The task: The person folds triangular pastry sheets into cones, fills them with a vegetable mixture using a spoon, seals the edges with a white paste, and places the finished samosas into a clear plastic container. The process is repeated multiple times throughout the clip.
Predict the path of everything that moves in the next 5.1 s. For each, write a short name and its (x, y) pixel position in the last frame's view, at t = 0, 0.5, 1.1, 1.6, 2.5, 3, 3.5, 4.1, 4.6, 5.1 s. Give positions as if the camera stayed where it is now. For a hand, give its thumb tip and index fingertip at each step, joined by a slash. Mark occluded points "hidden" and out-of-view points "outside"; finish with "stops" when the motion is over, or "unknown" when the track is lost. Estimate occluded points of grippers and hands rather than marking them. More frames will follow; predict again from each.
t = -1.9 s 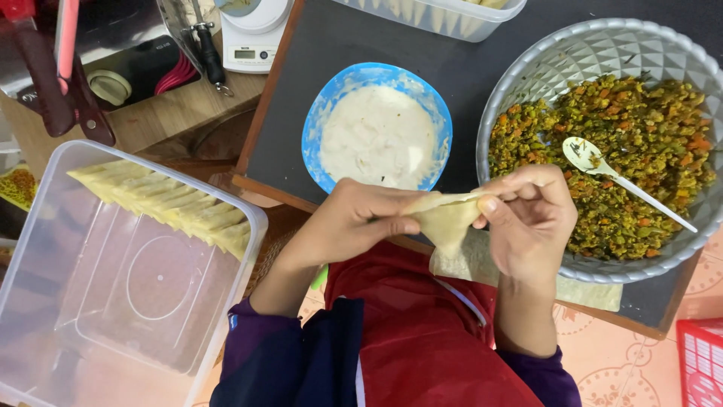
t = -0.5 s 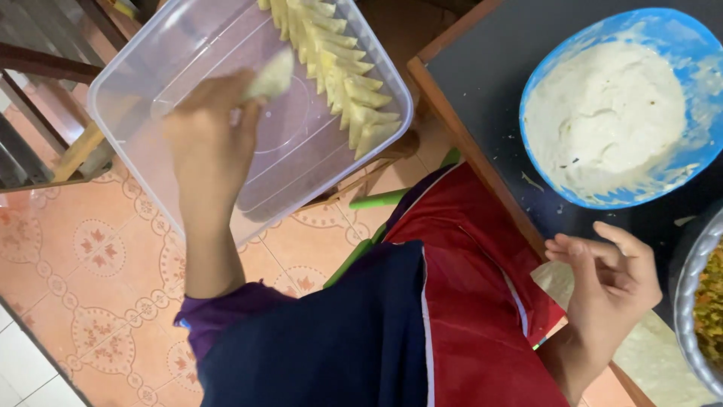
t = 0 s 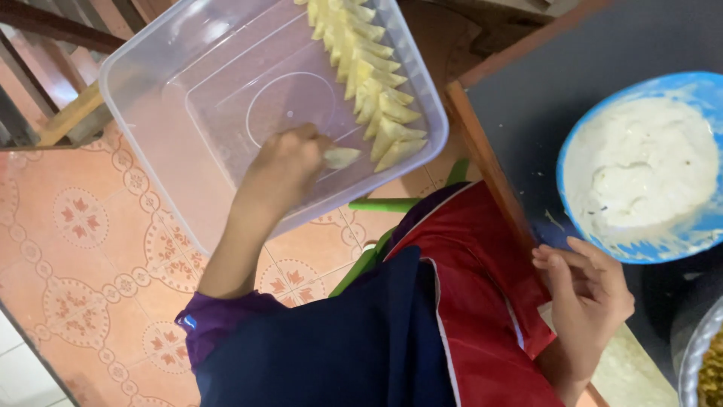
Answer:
folded triangular samosa: (338, 157) (460, 238) (547, 255) (548, 252) (548, 248) (554, 248) (553, 243) (551, 241) (460, 172) (405, 149)
left hand: (320, 163)/(332, 149) (416, 223)/(433, 189) (346, 28)/outside (350, 31)/(369, 9) (376, 114)/(411, 82) (382, 107)/(400, 103) (394, 142)/(413, 128) (390, 131)/(400, 127) (408, 127)/(410, 127) (405, 130)/(400, 136)
right hand: (552, 259)/(573, 241) (451, 254)/(487, 204) (535, 267)/(585, 240) (537, 261)/(586, 236) (539, 258)/(585, 235) (546, 259)/(590, 234) (548, 255)/(590, 231) (542, 254)/(584, 227) (443, 190)/(473, 150) (407, 172)/(403, 130)

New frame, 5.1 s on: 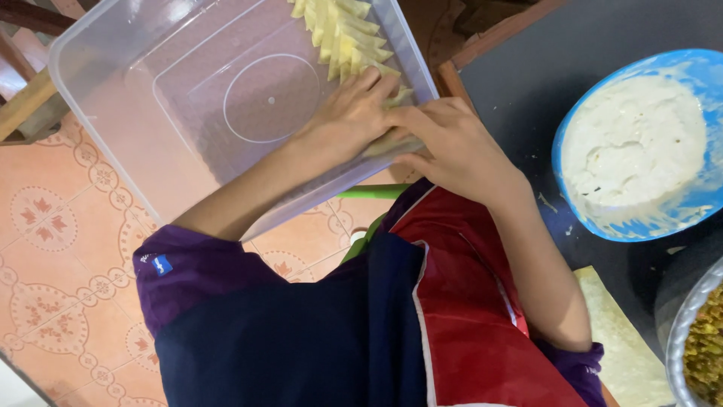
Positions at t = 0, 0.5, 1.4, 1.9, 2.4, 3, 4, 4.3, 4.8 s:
folded triangular samosa: (391, 142) (408, 119) stops
stack of pastry sheets: (624, 348) (624, 348) (624, 348) (624, 348) (624, 348) (624, 348) outside outside (681, 370)
left hand: (392, 125)/(387, 130) (373, 147)/(374, 128) (357, 84)/(353, 56) (351, 56)/(351, 51) (364, 74)/(330, 47) (510, 225)/(539, 213) (562, 310)/(601, 286) (577, 322)/(615, 313) (562, 241)/(594, 249)
right hand: (394, 166)/(388, 123) (431, 131)/(422, 100) (489, 191)/(505, 164) (500, 214)/(516, 192) (536, 304)/(549, 290) (628, 390)/(653, 405) (546, 306)/(592, 317) (561, 315)/(585, 321) unknown

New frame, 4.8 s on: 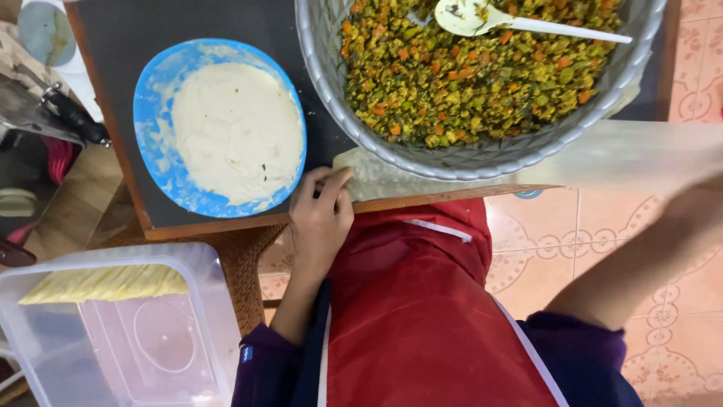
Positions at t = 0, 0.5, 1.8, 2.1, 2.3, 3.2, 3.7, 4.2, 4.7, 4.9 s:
pastry sheet wrapper: hidden (563, 232) (500, 178) (450, 194) (444, 219) (441, 286) (443, 276) (396, 130) (357, 96) (363, 90)
white plastic spoon: (515, 23) (515, 23) (515, 23) (515, 23) (515, 23) (515, 23) (515, 23) (515, 23) (542, 22) (516, 20)
stack of pastry sheets: (441, 185) (382, 190) stops
left hand: (340, 190)/(350, 171) (465, 269)/(467, 198) (435, 187)/(439, 162) (424, 206)/(427, 190) (447, 276)/(457, 289) (376, 326)/(393, 305) (407, 312)/(410, 273) (414, 172)/(404, 111) (410, 129)/(407, 74) (417, 120)/(412, 62)

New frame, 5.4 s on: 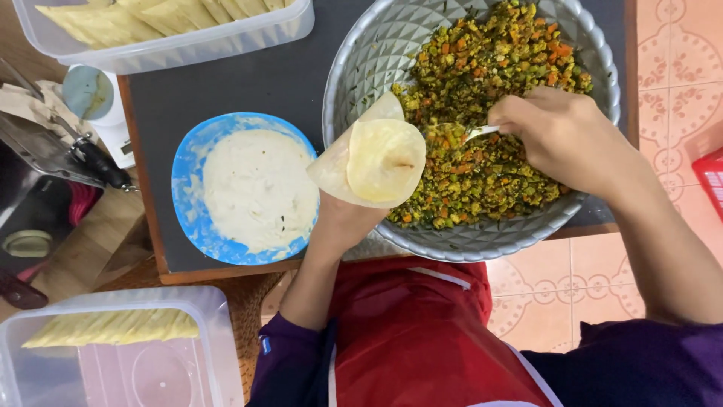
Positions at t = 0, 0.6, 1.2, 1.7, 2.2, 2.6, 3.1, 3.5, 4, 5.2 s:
pastry sheet wrapper: (374, 157) (380, 160) (399, 141) (394, 142) (392, 139) (389, 145) (397, 148) (446, 190) (463, 212) (471, 193)
white plastic spoon: (483, 130) (510, 135) (466, 191) (511, 128) (461, 160) (508, 148) (504, 169) (491, 147) stops
left hand: (412, 176)/(406, 126) (411, 173)/(402, 120) (425, 180)/(404, 113) (422, 176)/(404, 136) (418, 175)/(408, 137) (417, 176)/(404, 135) (426, 182)/(409, 132) (466, 232)/(458, 193) (446, 208)/(443, 175) (466, 224)/(456, 178)
right hand: (524, 120)/(503, 114) (547, 122)/(536, 120) (514, 196)/(485, 199) (586, 126)/(561, 120) (530, 141)/(502, 146) (561, 133)/(558, 126) (587, 189)/(570, 195) (463, 252)/(476, 183) (458, 239)/(475, 199) (483, 206)/(515, 175)

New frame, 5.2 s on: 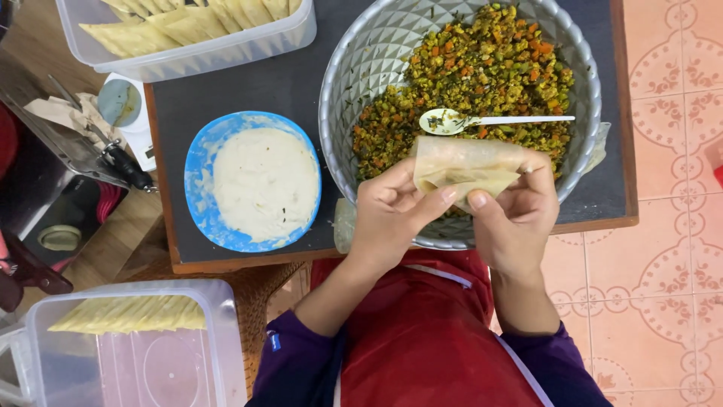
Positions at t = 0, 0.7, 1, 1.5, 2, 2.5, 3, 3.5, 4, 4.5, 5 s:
pastry sheet wrapper: (465, 173) (449, 177) (439, 177) (450, 181) (459, 185) (446, 230) (458, 236) (448, 192) (388, 242) (300, 262) (244, 243)
left hand: (459, 200)/(450, 158) (429, 205)/(441, 210) (438, 206)/(432, 212) (443, 211)/(438, 195) (435, 204)/(432, 174) (428, 236)/(429, 229) (428, 245)/(438, 246) (419, 217)/(412, 190) (364, 263)/(363, 226) (307, 281)/(299, 251) (270, 263)/(258, 240)
right hand: (478, 186)/(509, 157) (484, 167)/(509, 140) (474, 165)/(498, 127) (465, 206)/(496, 133) (458, 219)/(515, 157) (481, 217)/(498, 145) (471, 230)/(470, 151) (449, 217)/(514, 163) (406, 245)/(424, 222) (326, 255)/(320, 245) (281, 204)/(275, 183)

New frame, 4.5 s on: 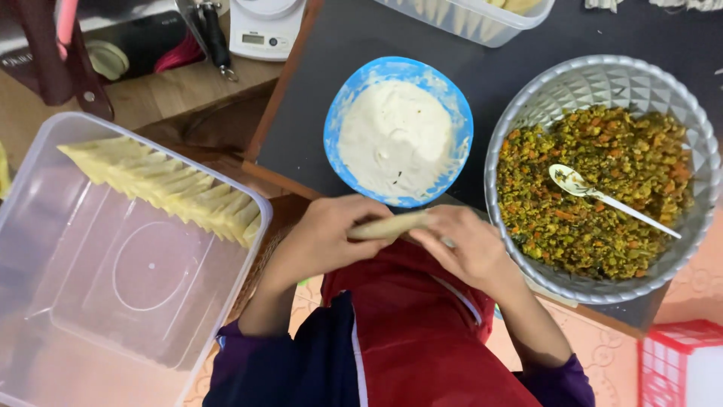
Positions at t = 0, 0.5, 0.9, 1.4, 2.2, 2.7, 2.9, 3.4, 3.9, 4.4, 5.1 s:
pastry sheet wrapper: (390, 226) (347, 178) (366, 179) (385, 204) (362, 191) (372, 188) (369, 167) (419, 190) (439, 221) (416, 207) (411, 227)
left hand: (384, 247)/(392, 216) (366, 211)/(358, 183) (378, 217)/(374, 170) (392, 241)/(393, 190) (379, 225)/(373, 170) (387, 208)/(380, 159) (376, 175)/(373, 145) (402, 206)/(410, 182) (424, 228)/(422, 191) (439, 232)/(387, 159) (430, 249)/(436, 220)
right hand: (420, 234)/(423, 223) (399, 165)/(398, 142) (479, 113)/(435, 147) (430, 143)/(387, 180) (427, 172)/(417, 143) (430, 233)/(417, 177) (373, 271)/(374, 222) (442, 189)/(488, 150) (463, 191)/(498, 152) (450, 217)/(502, 186) (463, 236)/(461, 168)

